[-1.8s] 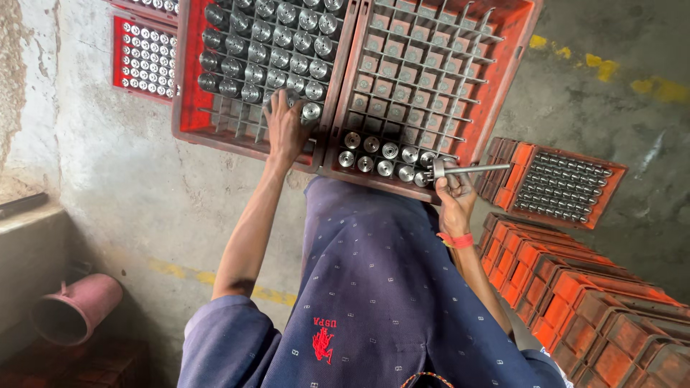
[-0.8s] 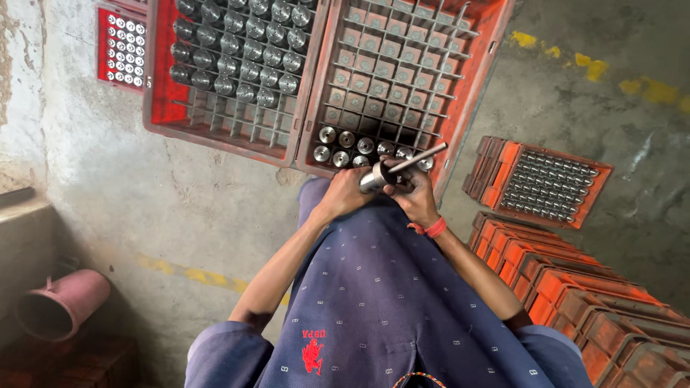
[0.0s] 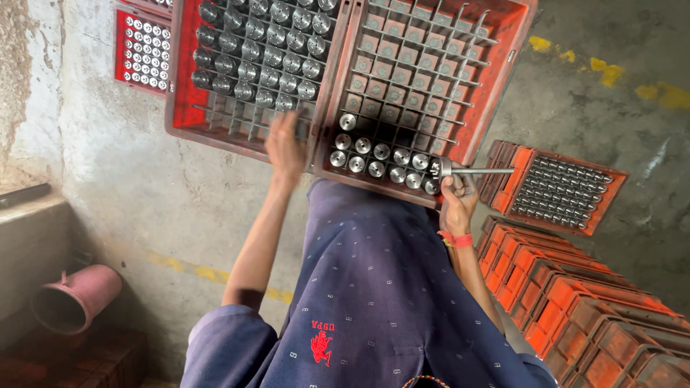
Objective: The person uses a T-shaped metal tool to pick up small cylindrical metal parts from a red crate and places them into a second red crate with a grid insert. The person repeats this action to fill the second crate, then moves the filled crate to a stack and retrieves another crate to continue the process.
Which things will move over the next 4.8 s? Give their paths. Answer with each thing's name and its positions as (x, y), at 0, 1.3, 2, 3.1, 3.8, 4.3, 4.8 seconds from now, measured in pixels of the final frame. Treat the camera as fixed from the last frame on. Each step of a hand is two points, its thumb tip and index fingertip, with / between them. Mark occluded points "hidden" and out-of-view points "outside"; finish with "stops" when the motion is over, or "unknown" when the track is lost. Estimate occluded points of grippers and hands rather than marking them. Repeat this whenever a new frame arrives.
T-shaped metal tool: (461, 170) (419, 172) (458, 169) (414, 159) (460, 164) (461, 167) (436, 170)
small steel cylinder: (285, 103) (388, 187) (369, 127) stops
small steel cylinder: (264, 97) (264, 97) (264, 97) (359, 175) (385, 176) (388, 133) (388, 133)
left hand: (303, 133)/(303, 111) (395, 200)/(394, 172) (322, 129)/(324, 117) (367, 180)/(359, 163) (391, 182)/(381, 156) (339, 132)/(342, 116) (315, 103)/(301, 81)
right hand: (444, 178)/(450, 170) (403, 192)/(406, 168) (440, 175)/(447, 166) (398, 176)/(402, 156) (442, 185)/(448, 159) (442, 185)/(454, 161) (420, 181)/(426, 164)

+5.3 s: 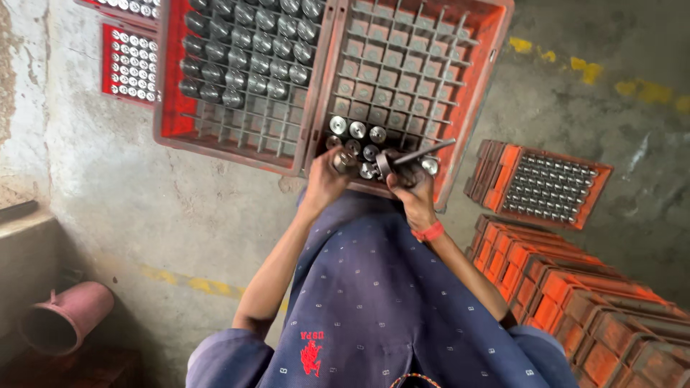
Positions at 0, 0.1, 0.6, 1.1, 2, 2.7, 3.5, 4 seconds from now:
T-shaped metal tool: (403, 160) (401, 158) (426, 165) (449, 166) (425, 169) (416, 174) (461, 165) (433, 163)
small steel cylinder: (344, 162) (364, 175) (390, 182) (396, 138) stops
small steel cylinder: (277, 89) (277, 89) (277, 89) (277, 89) (256, 117) (386, 185) (415, 143) (415, 143)
left hand: (357, 166)/(351, 153) (369, 184)/(361, 164) (397, 198)/(388, 167) (354, 152)/(364, 136) (280, 118)/(262, 105) (389, 196)/(384, 173) (346, 142)/(350, 128) (272, 88)/(252, 69)
right hand: (387, 178)/(391, 156) (385, 178)/(389, 156) (412, 183)/(415, 163) (432, 179)/(439, 166) (408, 181)/(412, 166) (398, 194)/(401, 170) (441, 175)/(448, 165) (419, 172)/(423, 160)

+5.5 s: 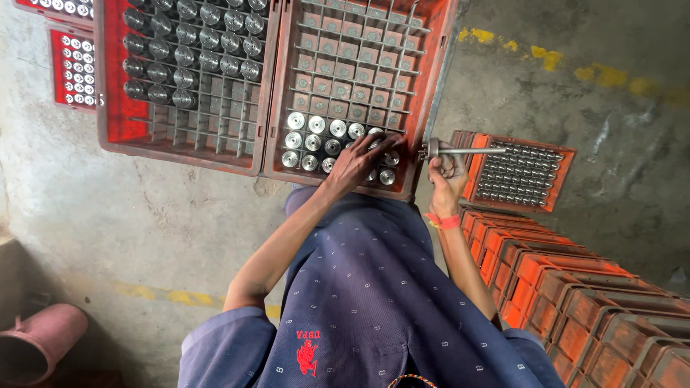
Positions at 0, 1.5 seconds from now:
T-shaped metal tool: (453, 151) (364, 149)
small steel cylinder: (184, 98) (318, 165)
left hand: (376, 161)/(392, 136) (321, 172)/(316, 157)
right hand: (429, 166)/(440, 146) (348, 167)/(352, 149)

